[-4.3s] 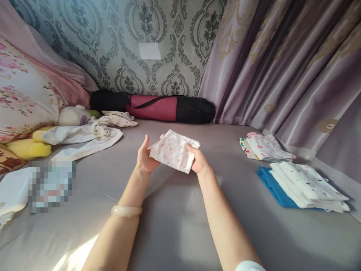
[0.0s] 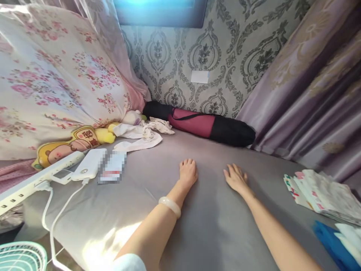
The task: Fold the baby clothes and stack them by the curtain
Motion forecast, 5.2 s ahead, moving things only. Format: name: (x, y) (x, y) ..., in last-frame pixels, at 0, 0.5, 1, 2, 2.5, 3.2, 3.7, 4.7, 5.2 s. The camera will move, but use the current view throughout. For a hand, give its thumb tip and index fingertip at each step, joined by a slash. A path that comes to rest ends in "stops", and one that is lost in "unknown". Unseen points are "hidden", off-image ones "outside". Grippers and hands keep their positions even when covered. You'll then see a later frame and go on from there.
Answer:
white printed long-sleeve baby shirt: (160, 126) (160, 126) (163, 126) (194, 149) (208, 170) (214, 171) (216, 189) (244, 168) (241, 146)
left hand: (195, 167)/(195, 166) (177, 147)/(178, 147) (157, 130)/(154, 124) (215, 152)/(212, 151) (239, 211)/(244, 206) (198, 171)/(196, 168) (209, 164)/(207, 168) (214, 133)/(207, 134) (220, 125)/(214, 125)
right hand: (227, 170)/(229, 166) (214, 167)/(219, 163) (214, 167)/(219, 163) (228, 161)/(219, 163) (219, 172)/(221, 173) (232, 172)/(233, 173) (243, 174)/(241, 176) (297, 167)/(286, 162) (273, 144)/(269, 142)

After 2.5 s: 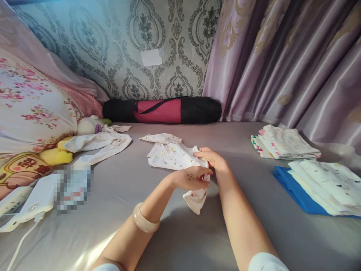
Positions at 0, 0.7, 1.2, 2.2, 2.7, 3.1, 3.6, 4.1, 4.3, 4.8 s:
white printed long-sleeve baby shirt: (175, 157) (185, 156) (190, 171) (186, 147) (188, 124) (187, 135) (191, 137) (185, 128) (195, 137) (186, 144)
left hand: (207, 186)/(214, 179) (172, 160)/(170, 157) (179, 150)/(178, 154) (151, 119)/(151, 122) (164, 108)/(161, 109) unknown
right hand: (192, 154)/(193, 154) (203, 150)/(203, 151) (214, 148)/(213, 151) (234, 130)/(230, 128) (217, 113)/(217, 112) (220, 113)/(220, 112) (226, 107)/(227, 107) (216, 112)/(215, 109) (219, 115)/(218, 115) (219, 113)/(221, 112)

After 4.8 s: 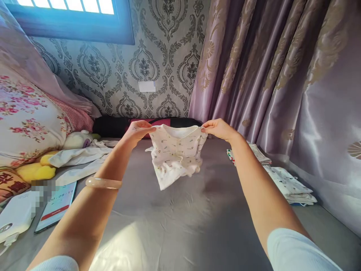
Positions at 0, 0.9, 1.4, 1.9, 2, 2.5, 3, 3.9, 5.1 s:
white printed long-sleeve baby shirt: (177, 152) (181, 151) (180, 157) (179, 179) (179, 182) (177, 178) (177, 177) (176, 174) (178, 173)
left hand: (159, 128)/(153, 129) (155, 129)/(154, 128) (142, 133)/(145, 130) (149, 142)/(151, 141) (154, 151)/(157, 151) (160, 152)/(160, 153) (160, 153)/(159, 152) (203, 189)/(202, 187) (168, 170)/(167, 174)
right hand: (199, 130)/(201, 129) (211, 125)/(207, 125) (217, 132)/(211, 129) (211, 140)/(207, 139) (204, 148)/(202, 149) (196, 154)/(196, 155) (195, 152)/(195, 155) (219, 158)/(217, 159) (199, 179)/(207, 186)

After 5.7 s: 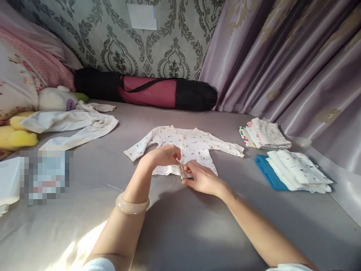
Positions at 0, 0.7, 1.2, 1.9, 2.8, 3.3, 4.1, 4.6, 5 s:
left hand: (177, 164)/(179, 162) (179, 179)/(182, 173) (186, 174)/(188, 175) unknown
right hand: (185, 181)/(186, 174) (195, 161)/(197, 163) (194, 160)/(196, 163) (182, 151)/(184, 158) (161, 131)/(167, 126) (159, 133)/(164, 126) (160, 132)/(165, 126) stops

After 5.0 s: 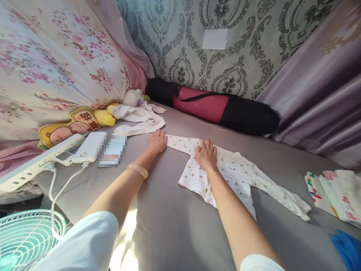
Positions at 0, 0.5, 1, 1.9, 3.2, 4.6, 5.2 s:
white printed long-sleeve baby shirt: (219, 174) (212, 172) (214, 173) (214, 173) (214, 176) (214, 172) (214, 172)
left hand: (167, 137)/(164, 132) (176, 159)/(176, 158) (182, 183)/(184, 180) (188, 180)/(186, 176) (176, 182)/(185, 174) (214, 198)/(212, 200) (215, 195)/(209, 203)
right hand: (200, 147)/(204, 141) (204, 144)/(206, 138) (242, 190)/(236, 178) (256, 220)/(251, 206) (219, 154)/(219, 155) (237, 186)/(232, 185) (220, 212)/(216, 213)

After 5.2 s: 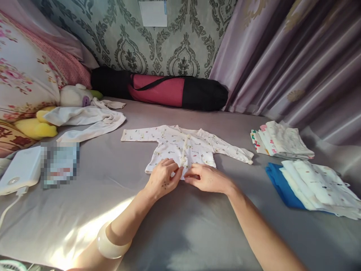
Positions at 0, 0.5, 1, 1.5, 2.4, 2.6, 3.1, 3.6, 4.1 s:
left hand: (181, 169)/(179, 177) (182, 174)/(186, 168) (181, 174)/(186, 169) (181, 174)/(177, 157) (178, 160)/(179, 151) (194, 145)/(196, 143) (213, 135)/(216, 134) stops
right hand: (187, 180)/(185, 182) (205, 130)/(203, 129) (196, 125)/(193, 125) (177, 125)/(176, 125) (247, 141)/(242, 141) (256, 152)/(255, 157) (247, 153)/(250, 152) (253, 146)/(250, 148) (258, 149)/(259, 149)

